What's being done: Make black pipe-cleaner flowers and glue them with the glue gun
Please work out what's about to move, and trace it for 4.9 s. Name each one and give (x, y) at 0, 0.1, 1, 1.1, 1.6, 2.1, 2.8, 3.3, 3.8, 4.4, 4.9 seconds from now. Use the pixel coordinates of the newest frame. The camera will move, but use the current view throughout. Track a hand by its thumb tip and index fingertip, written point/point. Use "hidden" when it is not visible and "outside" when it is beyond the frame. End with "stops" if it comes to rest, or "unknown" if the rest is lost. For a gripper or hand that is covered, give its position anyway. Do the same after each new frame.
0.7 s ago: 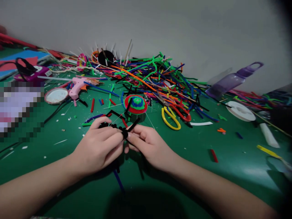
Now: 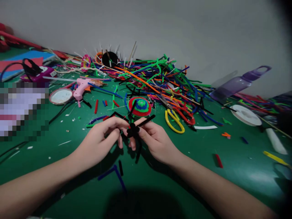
black pipe-cleaner flower with long stem: (133, 130) (132, 132) (133, 146) (135, 147) (130, 138) (130, 141) (129, 133) (129, 140) (128, 132) (130, 141) (130, 133)
left hand: (124, 128)/(129, 130) (125, 125)/(130, 130) (128, 159)/(131, 172) (132, 156)/(133, 169) (132, 143)/(125, 139) (132, 147)/(128, 144) (130, 132)/(123, 132) (131, 144)/(123, 143) (131, 131)/(120, 133) (132, 148)/(129, 154) (132, 131)/(130, 124)
right hand: (133, 127)/(130, 136) (131, 129)/(127, 137) (129, 149)/(139, 153) (133, 150)/(140, 157) (133, 142)/(129, 138) (129, 141)/(137, 152) (135, 133)/(134, 125) (128, 138)/(133, 145) (130, 137)/(130, 127) (126, 143)/(136, 152) (128, 138)/(129, 133)

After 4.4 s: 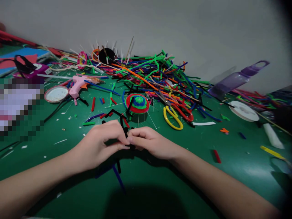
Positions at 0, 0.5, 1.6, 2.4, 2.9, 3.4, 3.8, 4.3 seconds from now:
black pipe-cleaner flower with long stem: (127, 137) (127, 130) (125, 129) (125, 130) (126, 132) (126, 131) (126, 128) (125, 128)
left hand: (129, 145)/(126, 151) (128, 128)/(127, 121) (125, 125)/(125, 130) (126, 126)/(124, 131) (127, 129)/(125, 135) (126, 127)/(124, 134) (126, 123)/(124, 126) (124, 128)/(129, 126)
right hand: (122, 139)/(133, 149) (125, 135)/(126, 130) (122, 133)/(127, 128) (119, 142)/(125, 129) (119, 148)/(126, 132) (120, 142)/(126, 131) (127, 127)/(131, 125) (125, 131)/(126, 129)

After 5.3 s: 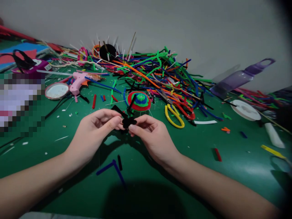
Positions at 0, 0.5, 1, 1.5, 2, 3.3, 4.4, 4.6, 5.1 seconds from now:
black pipe-cleaner flower with long stem: (127, 123) (129, 127) (129, 124) (127, 126) (128, 129) (129, 125) (129, 125) (128, 127) (127, 127)
left hand: (124, 116)/(122, 116) (130, 128)/(127, 126) (129, 126)/(126, 133) (126, 127)/(123, 137) (129, 128)/(123, 140) (131, 126)/(128, 128) (126, 123)/(127, 128) (126, 124)/(125, 126) (127, 126)/(124, 131)

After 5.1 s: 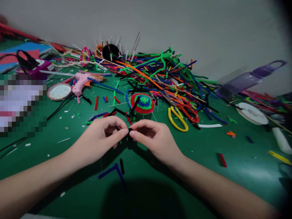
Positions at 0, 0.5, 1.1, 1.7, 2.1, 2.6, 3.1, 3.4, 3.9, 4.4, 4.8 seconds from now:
left hand: (130, 130)/(127, 135) (130, 131)/(125, 138) (130, 129)/(124, 136) (131, 127)/(127, 124) (131, 128)/(129, 129) (131, 129)/(130, 133) (131, 133)/(130, 136) (132, 132)/(131, 136) (132, 133)/(127, 132) (131, 137)/(127, 140) (134, 137)/(129, 126)
right hand: (126, 137)/(129, 131) (122, 141)/(129, 134) (130, 129)/(128, 126) (127, 138)/(131, 127) (129, 138)/(129, 127) (130, 137)/(126, 131) (132, 139)/(128, 136) (131, 138)/(127, 136) (132, 134)/(132, 135) (132, 136)/(132, 139) (130, 135)/(131, 138)

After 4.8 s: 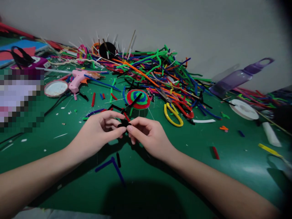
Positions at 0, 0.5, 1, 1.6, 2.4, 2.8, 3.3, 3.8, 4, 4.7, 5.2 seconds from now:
left hand: (129, 129)/(125, 120) (129, 131)/(125, 128) (128, 126)/(123, 132) (130, 129)/(125, 132) (129, 130)/(126, 128) (128, 126)/(127, 129) (127, 128)/(125, 128) (126, 123)/(123, 122) (128, 120)/(124, 120) (129, 124)/(126, 125) (129, 122)/(125, 124)
right hand: (125, 128)/(127, 132) (127, 126)/(130, 133) (120, 131)/(132, 136) (126, 125)/(129, 134) (127, 124)/(131, 125) (125, 126)/(129, 128) (128, 128)/(128, 130) (133, 120)/(131, 125) (129, 126)/(130, 126) (126, 129)/(127, 131) (126, 126)/(130, 131)

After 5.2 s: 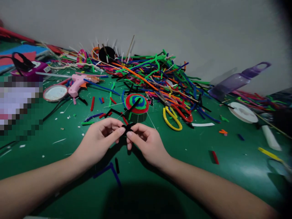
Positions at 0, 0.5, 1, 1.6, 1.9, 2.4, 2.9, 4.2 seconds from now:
black pipe-cleaner flower with long stem: (127, 129) (126, 131) (128, 130) (126, 132) (126, 132) (128, 131) (128, 135) (128, 132)
left hand: (127, 128)/(124, 129) (126, 131)/(125, 132) (128, 132)/(124, 132) (126, 132)/(123, 131) (126, 131)/(124, 132) (126, 131)/(124, 137) (127, 135)/(128, 142) (126, 130)/(124, 142)
right hand: (124, 133)/(128, 137) (122, 137)/(127, 138) (126, 132)/(129, 132) (125, 135)/(128, 134) (124, 136)/(128, 134) (126, 137)/(129, 131) (126, 137)/(127, 135) (129, 132)/(126, 131)

